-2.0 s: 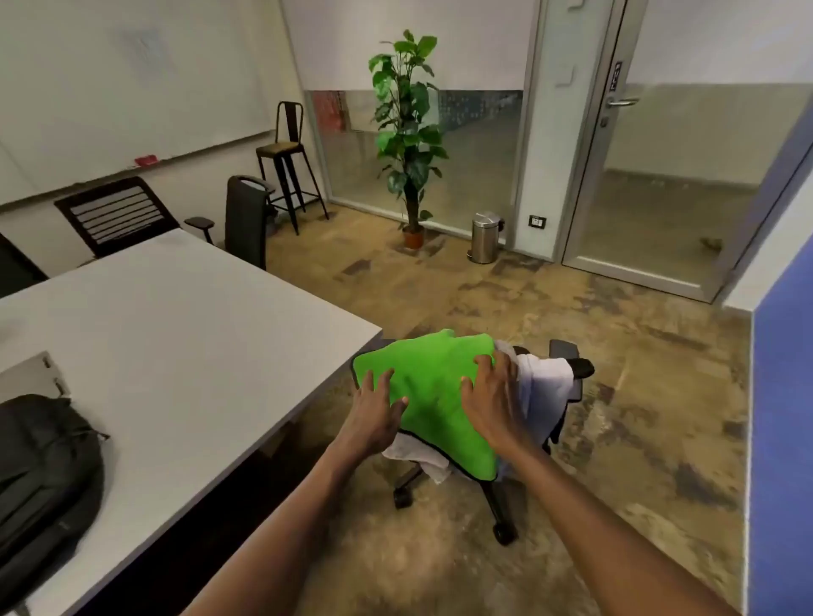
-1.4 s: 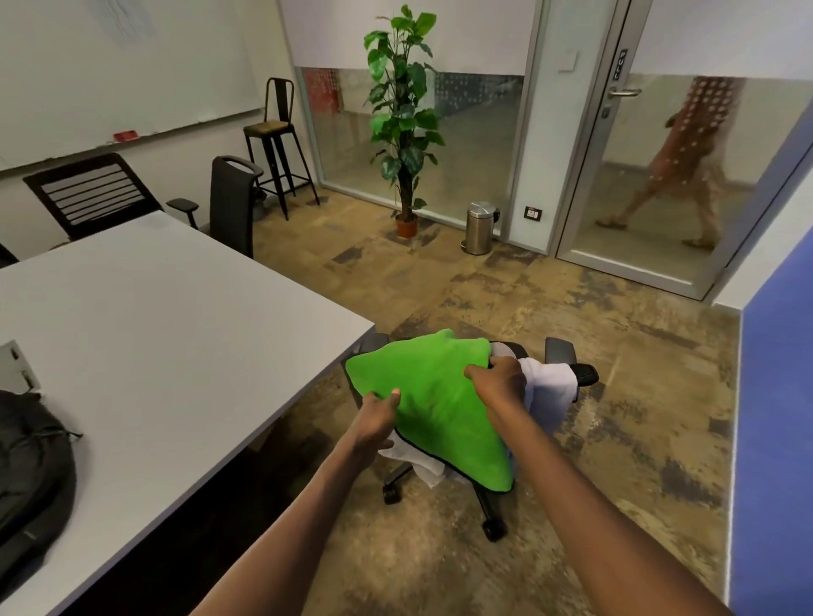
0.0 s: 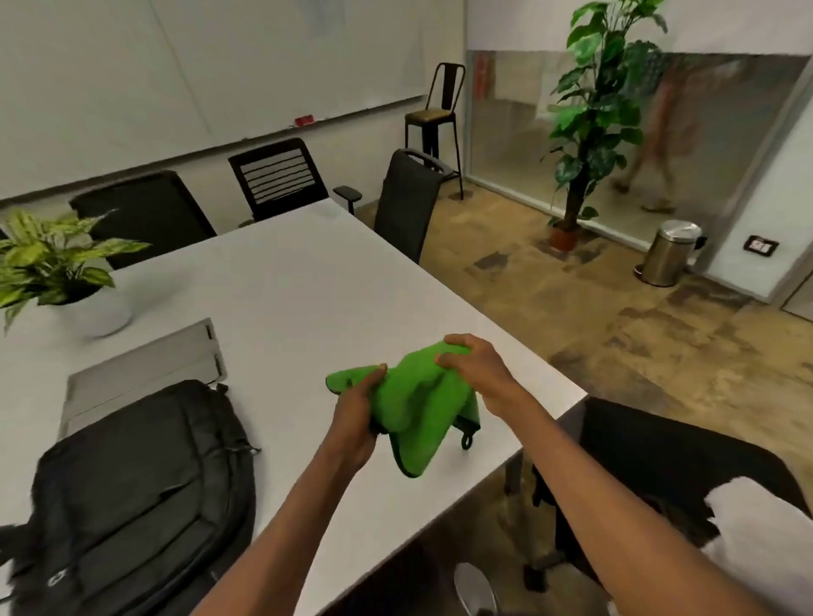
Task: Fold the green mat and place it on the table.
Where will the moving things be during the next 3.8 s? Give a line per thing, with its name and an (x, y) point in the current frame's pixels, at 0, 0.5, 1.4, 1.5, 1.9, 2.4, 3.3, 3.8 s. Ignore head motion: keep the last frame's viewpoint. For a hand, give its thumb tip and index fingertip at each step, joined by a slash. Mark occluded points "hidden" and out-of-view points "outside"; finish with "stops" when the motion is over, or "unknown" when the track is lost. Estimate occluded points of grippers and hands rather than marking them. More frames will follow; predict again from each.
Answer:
green and dark gray mat: (417, 398) (361, 324) (316, 337) (320, 339) (358, 350) (360, 359) (366, 373) (379, 386)
left hand: (389, 372)/(397, 376) (366, 316)/(365, 317) (280, 315)/(287, 332) (276, 298)/(287, 322) (337, 347)/(329, 361) (338, 401)/(324, 406) (352, 414)/(341, 427) (327, 437)/(315, 425)
right hand: (436, 360)/(441, 341) (378, 331)/(394, 296) (350, 311)/(368, 320) (350, 310)/(369, 318) (419, 341)/(426, 337) (388, 382)/(395, 369) (395, 410)/(391, 409) (460, 399)/(462, 397)

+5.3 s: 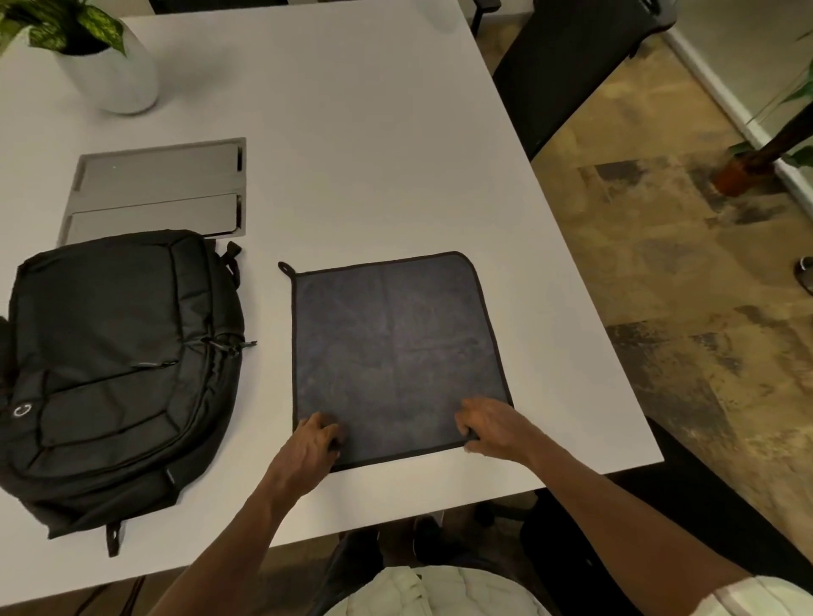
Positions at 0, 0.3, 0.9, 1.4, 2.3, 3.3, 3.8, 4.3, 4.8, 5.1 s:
green and dark gray mat: (394, 356) (395, 358) (393, 347) (401, 347) (399, 347) (396, 341) (397, 344) (398, 345) (417, 351) (439, 351)
left hand: (342, 448)/(343, 437) (346, 466)/(347, 441) (327, 413)/(328, 418) (311, 413)/(310, 413) (294, 317)/(300, 322) (322, 321)/(303, 309) (371, 378)/(347, 344) (339, 399)/(315, 364) (322, 405)/(317, 403) (348, 402)/(348, 411)
right hand: (466, 445)/(472, 434) (478, 426)/(478, 423) (494, 392)/(486, 392) (510, 365)/(518, 371) (491, 299)/(493, 303) (463, 300)/(479, 282) (449, 365)/(465, 327) (483, 375)/(506, 353) (506, 377)/(521, 378) (536, 350)/(540, 356)

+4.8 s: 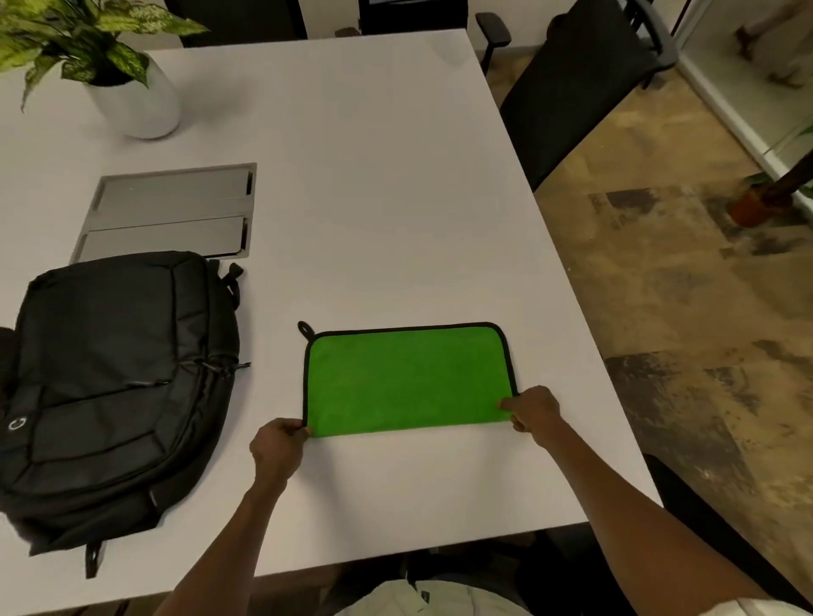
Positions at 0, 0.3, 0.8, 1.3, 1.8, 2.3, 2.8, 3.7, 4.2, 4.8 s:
green and dark gray mat: (409, 380) (429, 381) (378, 380) (373, 381) (373, 384) (372, 386) (370, 383) (372, 385) (376, 383) (354, 339)
left hand: (310, 432)/(306, 429) (335, 429)/(335, 439) (326, 443)/(330, 435) (326, 433)/(332, 431) (330, 417)/(332, 439) (306, 429)/(316, 435) (362, 402)/(358, 378) (351, 401)/(341, 375) (343, 401)/(334, 410) (313, 349)/(310, 343)
right hand: (499, 410)/(514, 412) (529, 385)/(533, 391) (390, 373)/(399, 370) (343, 407)/(347, 405) (341, 439)/(339, 445) (371, 447)/(382, 403) (375, 402)/(383, 366) (400, 393)/(429, 361) (403, 397)/(408, 394) (393, 336)/(396, 342)

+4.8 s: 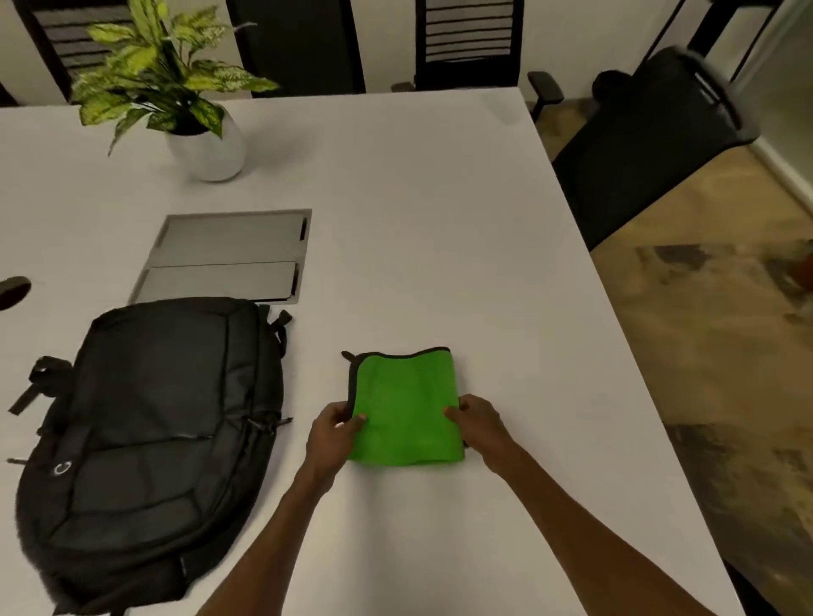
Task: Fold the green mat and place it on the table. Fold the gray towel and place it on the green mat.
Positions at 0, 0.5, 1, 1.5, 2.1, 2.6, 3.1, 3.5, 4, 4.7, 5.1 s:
green and dark gray mat: (405, 408) (372, 316) (363, 282) (358, 277) stops
left hand: (362, 416)/(359, 409) (330, 328)/(328, 319) (328, 302)/(308, 292) (318, 300)/(308, 294) (329, 339)/(324, 332) (329, 404)/(310, 380) (305, 473)/(287, 429) (278, 606)/(269, 537) outside outside outside
right hand: (446, 409)/(448, 414) (402, 318)/(408, 323) (387, 299)/(402, 279) (388, 303)/(398, 280) (419, 355)/(426, 322) (430, 418)/(441, 376) (429, 483)/(452, 434) outside/(461, 573) outside outside outside

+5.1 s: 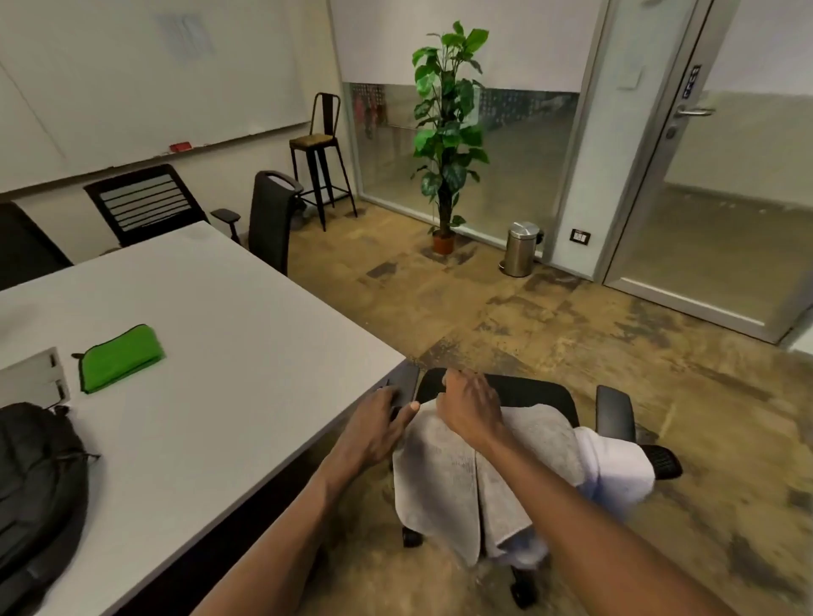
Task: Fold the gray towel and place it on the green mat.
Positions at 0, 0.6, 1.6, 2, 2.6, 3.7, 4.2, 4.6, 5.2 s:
gray towel: (478, 472) (471, 467) (351, 438) (260, 427) (187, 372) (229, 393) (213, 385) (220, 389) (219, 377)
left hand: (417, 399)/(405, 402) (412, 398)/(410, 405) (318, 402)/(296, 340) (229, 393)/(216, 352) (120, 384)/(113, 350) (159, 380)/(161, 373) (152, 411)/(137, 420) (181, 434)/(142, 470) (149, 409)/(144, 424)
right hand: (449, 391)/(448, 387) (467, 403)/(459, 382) (325, 350)/(337, 347) (266, 350)/(275, 346) (213, 309)/(210, 303) (248, 326)/(246, 328) (254, 341)/(257, 337) (263, 371)/(272, 356) (280, 364)/(277, 361)

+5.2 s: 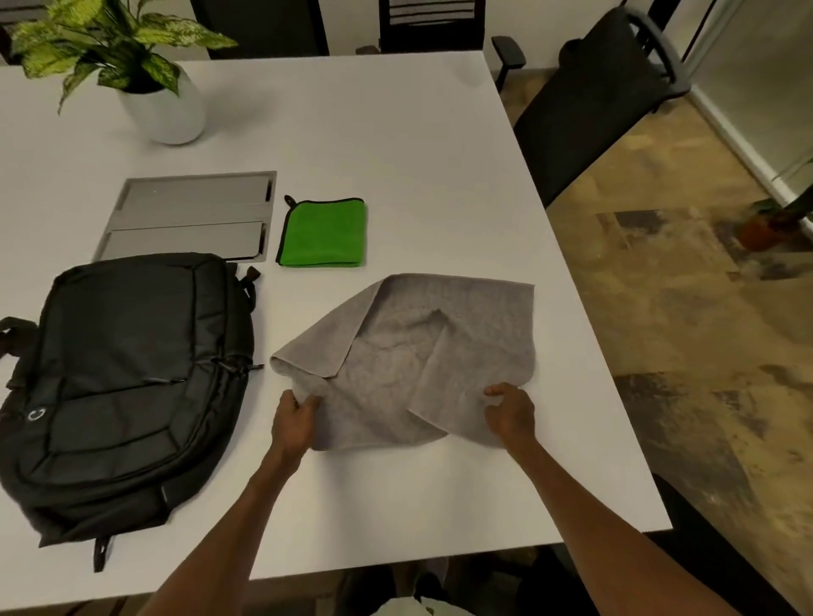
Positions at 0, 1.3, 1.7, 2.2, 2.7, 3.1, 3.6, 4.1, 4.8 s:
gray towel: (409, 362) (425, 374) (427, 373) (423, 372) (428, 372) (428, 372) (427, 375) (416, 373) (373, 376)
left hand: (321, 390)/(311, 393) (334, 433)/(325, 419) (329, 370)/(335, 367) (290, 313)/(298, 306) (380, 405)/(363, 369) (380, 438)/(375, 389) (386, 457)/(384, 412) (431, 397)/(422, 370) (373, 321)/(379, 303)
right hand: (490, 411)/(486, 395) (429, 414)/(419, 375) (418, 439)/(399, 379) (418, 425)/(399, 376) (413, 438)/(402, 375) (489, 412)/(492, 386) (575, 434)/(597, 419) (515, 390)/(512, 375) (349, 424)/(342, 410)

